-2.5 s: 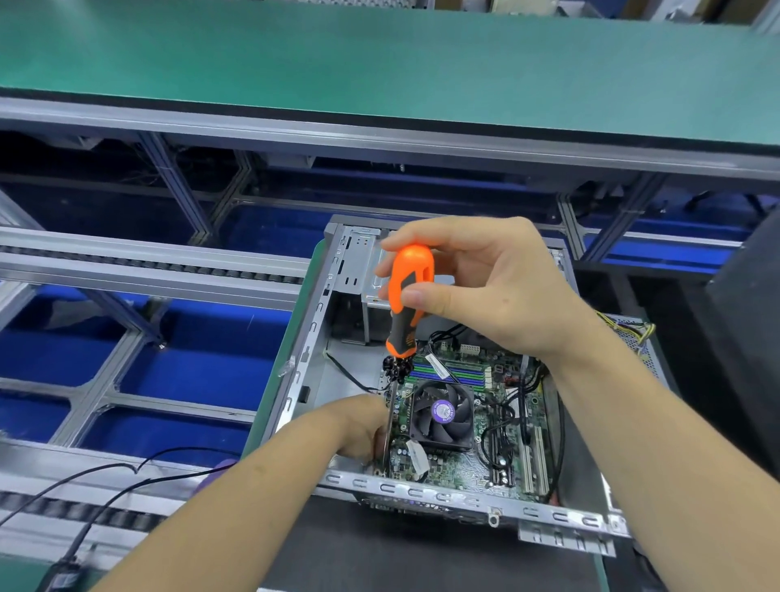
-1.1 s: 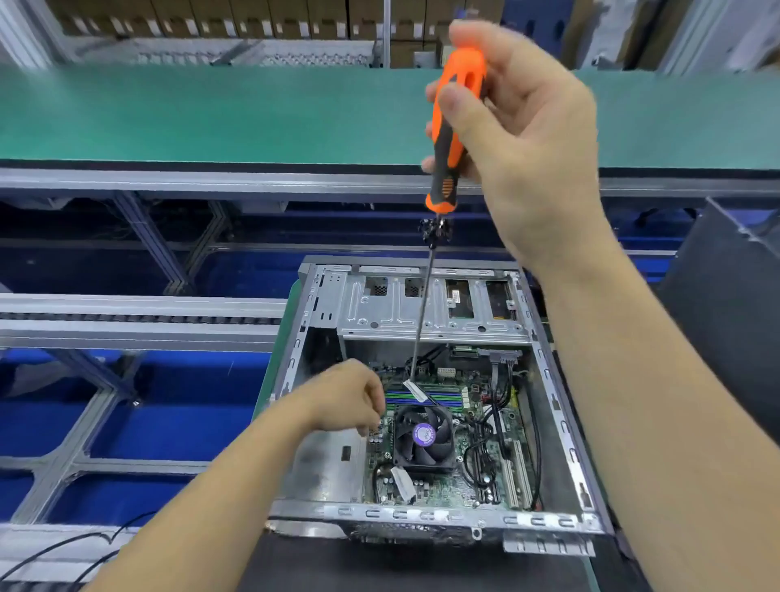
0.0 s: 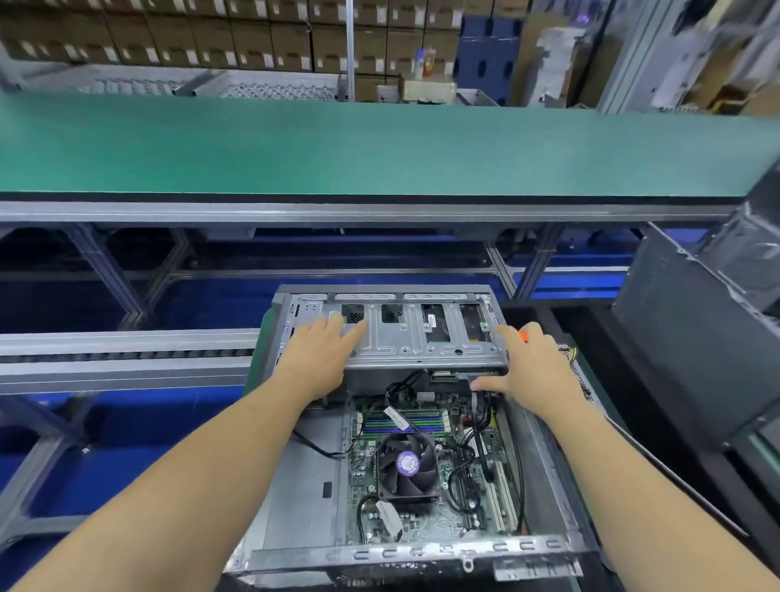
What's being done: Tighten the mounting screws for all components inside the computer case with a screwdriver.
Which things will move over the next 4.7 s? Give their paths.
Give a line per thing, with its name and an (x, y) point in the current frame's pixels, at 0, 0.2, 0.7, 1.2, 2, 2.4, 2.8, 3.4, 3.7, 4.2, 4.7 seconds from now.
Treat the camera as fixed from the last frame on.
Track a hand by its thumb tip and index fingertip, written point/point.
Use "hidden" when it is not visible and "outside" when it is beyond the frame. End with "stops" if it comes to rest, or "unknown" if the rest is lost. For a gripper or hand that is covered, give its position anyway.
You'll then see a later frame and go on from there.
orange and black screwdriver: (597, 409) (520, 333) (553, 329) (614, 388) (571, 365) (540, 377) (542, 360) (551, 355) (547, 407) (537, 370) (534, 345)
open metal computer case: (406, 421) (404, 423) (406, 420) (406, 414) (363, 412) (342, 403) (347, 401) (376, 413) (381, 408) (383, 414) (397, 420)
left hand: (332, 357)/(361, 317) (327, 355)/(360, 317) (349, 380)/(339, 370) (404, 361)/(424, 322) (354, 354)/(372, 316) (325, 308)/(291, 292) (292, 302)/(255, 321) (297, 315)/(263, 327) (296, 314)/(265, 320) (278, 327)/(253, 342) (289, 334)/(262, 350)
right hand: (467, 387)/(497, 333) (472, 372)/(494, 341) (451, 340)/(452, 300) (502, 381)/(509, 341) (481, 368)/(480, 352) (449, 383)/(452, 371) (457, 379)/(452, 371) (466, 374)/(459, 346) (451, 418)/(447, 387) (488, 383)/(448, 345) (473, 355)/(443, 326)

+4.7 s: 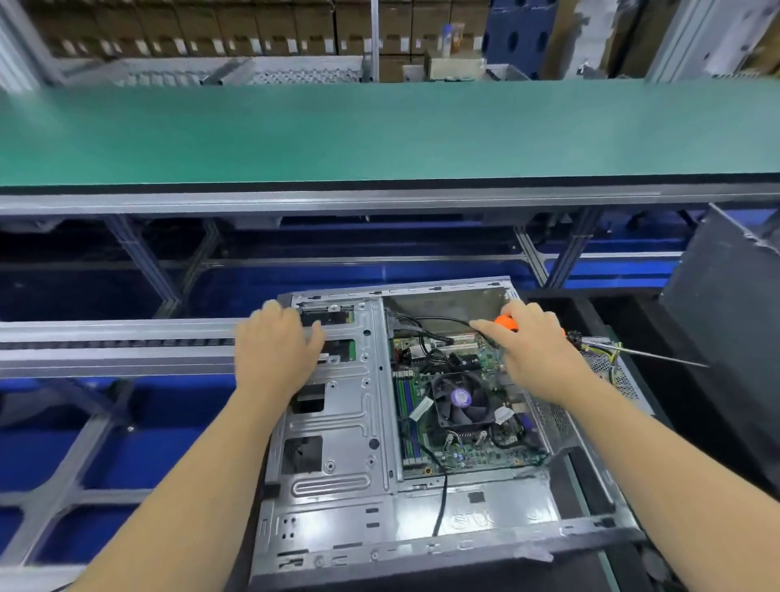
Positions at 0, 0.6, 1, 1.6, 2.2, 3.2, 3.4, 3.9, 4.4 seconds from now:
orange and black screwdriver: (575, 339) (605, 459) (604, 399) (597, 349) (585, 376) (545, 200) (654, 97) (585, 189) (569, 203)
open metal computer case: (427, 415) (414, 414) (389, 416) (388, 441) (399, 446) (432, 456) stops
left hand: (316, 326)/(290, 342) (417, 297)/(391, 290) (380, 295)/(349, 297) (329, 302)/(296, 326) (321, 308)/(303, 339) (379, 331)/(406, 325) (410, 360)/(432, 352) (442, 368)/(435, 353) (436, 365)/(430, 353)
right hand: (508, 349)/(475, 318) (489, 508)/(478, 460) (518, 444)/(502, 410) (497, 365)/(491, 330) (498, 376)/(482, 352) (554, 236)/(490, 194) (662, 33)/outside (627, 119)/(676, 47) (606, 136)/(646, 69)

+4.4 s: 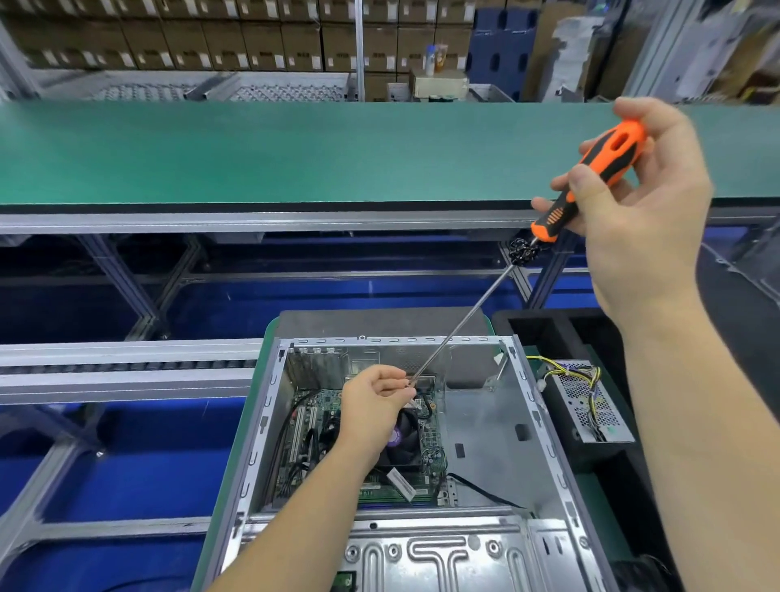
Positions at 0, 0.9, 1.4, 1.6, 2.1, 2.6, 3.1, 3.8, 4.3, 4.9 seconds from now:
orange and black screwdriver: (539, 237) (537, 237) (536, 239) (531, 241) (528, 242) (526, 243) (481, 258) (494, 289) (489, 287) (482, 296)
left hand: (412, 395)/(406, 382) (409, 395)/(402, 381) (409, 397)/(405, 384) (411, 398)/(407, 386) (408, 400)/(407, 389) (410, 399)/(408, 390) (415, 409)/(415, 404) (439, 408)/(443, 399) (445, 417)/(432, 386) (432, 414)/(421, 422)
right hand: (573, 170)/(611, 106) (573, 173)/(609, 111) (569, 175)/(604, 113) (560, 177)/(594, 115) (557, 179)/(590, 117) (556, 182)/(586, 120) (482, 196)/(498, 135) (491, 246)/(506, 198) (487, 247)/(502, 203) (484, 257)/(496, 219)

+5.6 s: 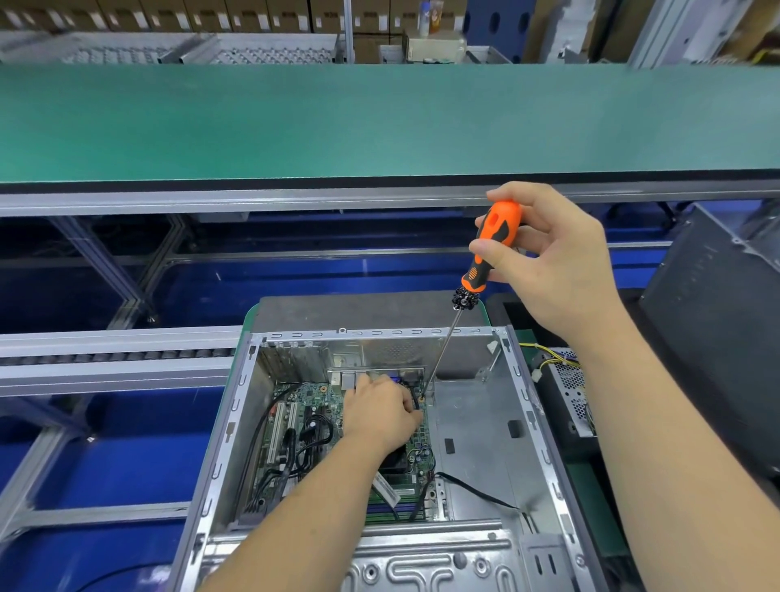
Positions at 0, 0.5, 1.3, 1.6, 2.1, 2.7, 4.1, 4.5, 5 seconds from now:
left hand: (422, 410)/(408, 419) (421, 409)/(407, 420) (432, 403)/(416, 377) (427, 412)/(420, 394) (427, 413)/(421, 393) (425, 411)/(416, 394) (421, 411)/(414, 395) (416, 366)/(428, 349) (428, 364)/(436, 361)
right hand: (473, 247)/(488, 200) (472, 249)/(484, 204) (466, 253)/(480, 208) (468, 256)/(480, 210) (466, 253)/(479, 209) (489, 249)/(510, 202) (487, 250)/(507, 204) (473, 250)/(490, 206) (451, 256)/(461, 199)

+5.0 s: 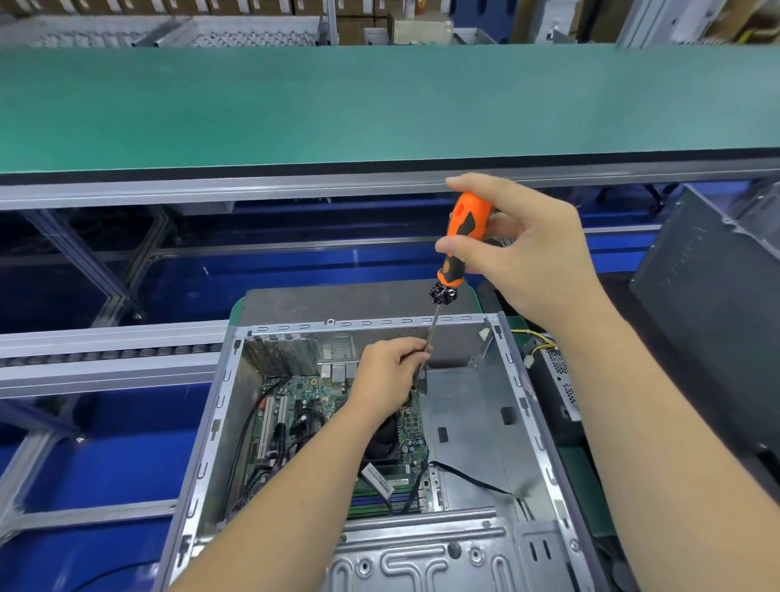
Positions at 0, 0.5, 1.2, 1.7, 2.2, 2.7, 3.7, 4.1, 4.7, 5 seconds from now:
orange and black screwdriver: (447, 283) (440, 285) (432, 280) (446, 289) (427, 277) (424, 279) (425, 289) (434, 293) stops
left hand: (419, 353)/(427, 350) (422, 357)/(429, 352) (420, 358)/(427, 364) (427, 362)/(435, 360) (420, 355)/(420, 353) (418, 353)/(423, 350) (422, 340)/(422, 346) (430, 335)/(426, 338) (426, 328)/(429, 337) (421, 328)/(429, 339)
right hand: (439, 241)/(448, 181) (441, 235)/(442, 182) (427, 235)/(421, 180) (411, 232)/(413, 207) (406, 225)/(402, 184) (399, 225)/(399, 174) (413, 238)/(404, 169) (399, 233)/(419, 176) (416, 229)/(422, 178) (420, 231)/(422, 186)

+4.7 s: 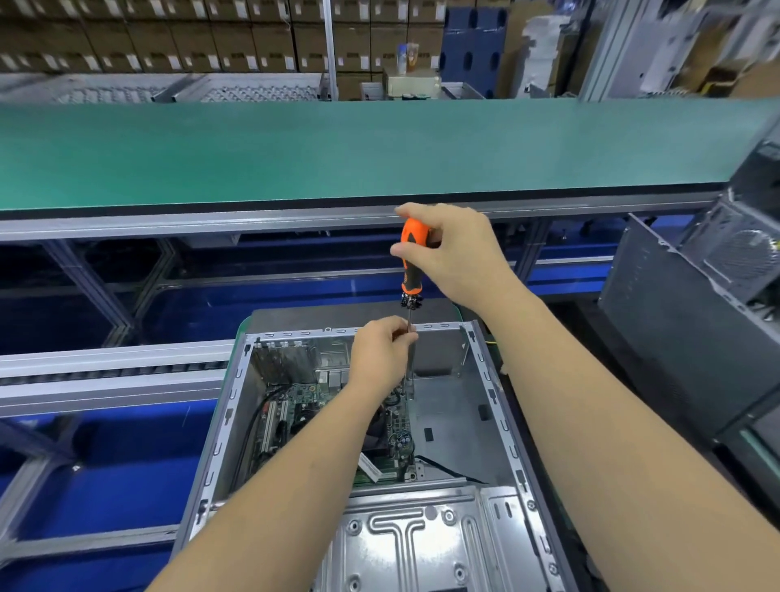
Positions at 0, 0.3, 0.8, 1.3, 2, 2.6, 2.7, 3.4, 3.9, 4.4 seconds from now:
orange and black screwdriver: (412, 294) (411, 294) (406, 294) (407, 296) (434, 291) (411, 254) (410, 248) (401, 248) (403, 249) (385, 251)
left hand: (410, 334)/(412, 343) (405, 335)/(412, 343) (389, 305)/(392, 292) (402, 305)/(405, 306) (359, 328)/(361, 325) (315, 396)/(317, 392) stops
right hand: (395, 246)/(399, 208) (398, 248)/(399, 215) (399, 242)/(395, 205) (397, 236)/(400, 197) (439, 221)/(446, 176) (448, 179)/(456, 146) (448, 173)/(456, 140) (435, 175)/(441, 140) (438, 173)/(444, 139) (418, 180)/(415, 139)

